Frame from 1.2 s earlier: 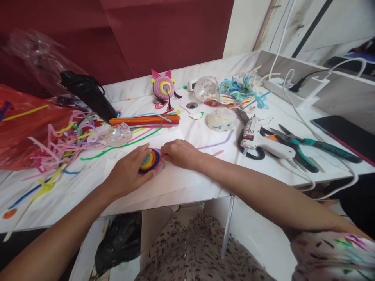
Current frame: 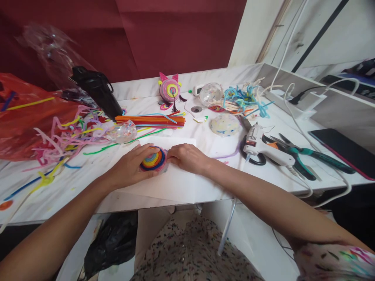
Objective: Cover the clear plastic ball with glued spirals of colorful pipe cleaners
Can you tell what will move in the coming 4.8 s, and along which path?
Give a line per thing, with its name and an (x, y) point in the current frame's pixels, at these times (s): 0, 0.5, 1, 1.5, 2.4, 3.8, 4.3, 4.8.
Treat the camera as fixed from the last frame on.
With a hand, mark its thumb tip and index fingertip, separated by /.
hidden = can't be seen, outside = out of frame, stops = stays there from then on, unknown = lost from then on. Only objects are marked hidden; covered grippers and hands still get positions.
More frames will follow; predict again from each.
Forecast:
pink pipe cleaner: (224, 162) (168, 160) (172, 162) stops
left hand: (158, 171)/(159, 152) (158, 173)/(153, 150) (163, 172)/(160, 149) stops
right hand: (169, 160)/(167, 162) (168, 160)/(168, 162) (171, 163)/(172, 164) (172, 161)/(172, 163) (174, 159)/(171, 162) (174, 161)/(172, 164) (174, 159)/(170, 162) (178, 159)/(173, 162)

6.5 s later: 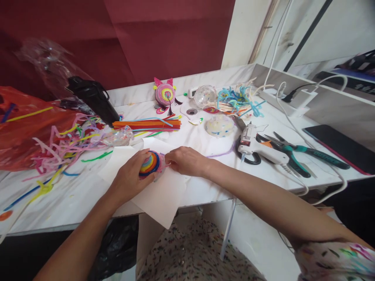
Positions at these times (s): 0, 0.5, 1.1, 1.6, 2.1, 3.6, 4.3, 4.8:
pink pipe cleaner: (165, 165) (165, 164) (175, 165) (176, 168) (169, 171) (191, 170) stops
light purple pipe cleaner: (217, 155) (217, 155) (217, 155) (217, 155) (217, 155) (217, 155) (196, 147) (205, 120)
left hand: (155, 171)/(151, 152) (156, 172)/(152, 156) (156, 172)/(152, 156) (157, 175)/(152, 155) (152, 179)/(152, 154) (144, 170)/(146, 152) stops
right hand: (173, 163)/(168, 167) (173, 161)/(170, 166) (182, 167)/(178, 165) (185, 169)/(182, 168) (175, 169)/(178, 176) (260, 151)/(251, 142) (208, 146)/(207, 151) (202, 115)/(199, 118)

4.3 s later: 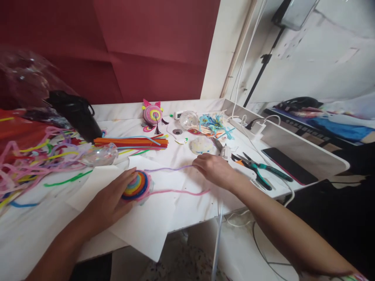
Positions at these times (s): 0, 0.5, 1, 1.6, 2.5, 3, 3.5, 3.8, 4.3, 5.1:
light purple pipe cleaner: (185, 167) (191, 141) (188, 147) stops
white hot glue gun: (226, 154) (226, 154) (226, 154) (230, 158) (232, 159) (256, 165) (174, 212) (166, 204) (158, 209) (147, 210)
left hand: (130, 198)/(135, 174) (127, 196)/(133, 174) (128, 196)/(134, 172) (130, 194)/(136, 173) (133, 194)/(139, 173) (138, 195)/(141, 172) (139, 196)/(143, 172) stops
right hand: (195, 165)/(194, 170) (189, 137)/(186, 139) (240, 167)/(227, 159) (238, 172)/(224, 157) (236, 167)/(230, 165) (245, 168)/(242, 174) (191, 210)/(184, 207) (186, 203)/(182, 204) (182, 211)/(182, 211) (180, 210)/(179, 212)

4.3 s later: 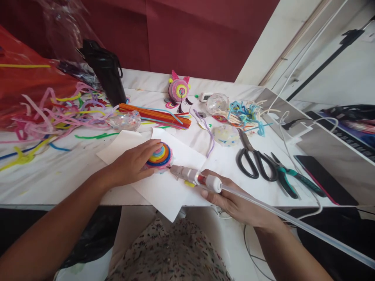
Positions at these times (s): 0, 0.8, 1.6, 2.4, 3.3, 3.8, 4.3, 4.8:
white hot glue gun: (197, 179) (194, 178) (194, 178) (196, 178) (197, 177) (199, 178) (208, 183) (207, 188)
right hand: (199, 190)/(196, 189) (197, 188)/(194, 189) (197, 189)/(195, 191) (198, 187)/(198, 192) (198, 187)/(196, 190) (200, 187)/(197, 190) (207, 191)/(209, 196) (210, 196)/(211, 203)

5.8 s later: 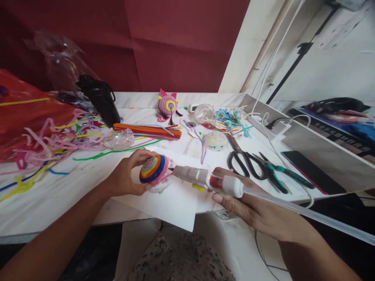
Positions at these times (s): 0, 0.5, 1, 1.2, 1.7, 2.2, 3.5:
plastic ball with rainbow pipe cleaner spiral: (156, 172) (158, 170) (159, 171) (159, 171) (158, 173) (158, 176) (157, 180)
white hot glue gun: (209, 181) (215, 183) (215, 176) (214, 178) (214, 175) (216, 175) (218, 172)
left hand: (153, 184)/(155, 157) (154, 184)/(156, 157) (154, 185)/(157, 158) (154, 187)/(157, 158) (153, 189)/(156, 161) (151, 188)/(157, 163) (148, 193)/(154, 169)
right hand: (212, 192)/(207, 197) (217, 195)/(211, 199) (217, 188)/(212, 194) (218, 190)/(218, 200) (216, 188)/(212, 195) (218, 189)/(211, 196) (216, 187)/(202, 184)

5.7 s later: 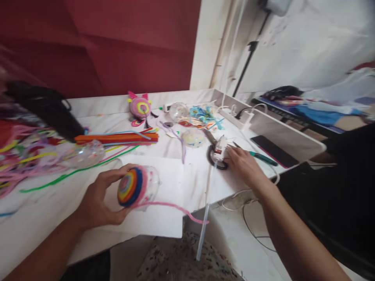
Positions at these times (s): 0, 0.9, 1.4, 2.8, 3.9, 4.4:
plastic ball with rainbow pipe cleaner spiral: hidden (135, 188) (136, 189) (139, 197) (142, 199) (144, 198)
pink pipe cleaner: (175, 206) (159, 187) (157, 180) (151, 183) (154, 185) (156, 186)
right hand: (225, 158)/(222, 154) (158, 184)/(157, 189) (152, 175)/(153, 180) (149, 175)/(149, 179) (150, 190)/(151, 183) (151, 190)/(154, 183)

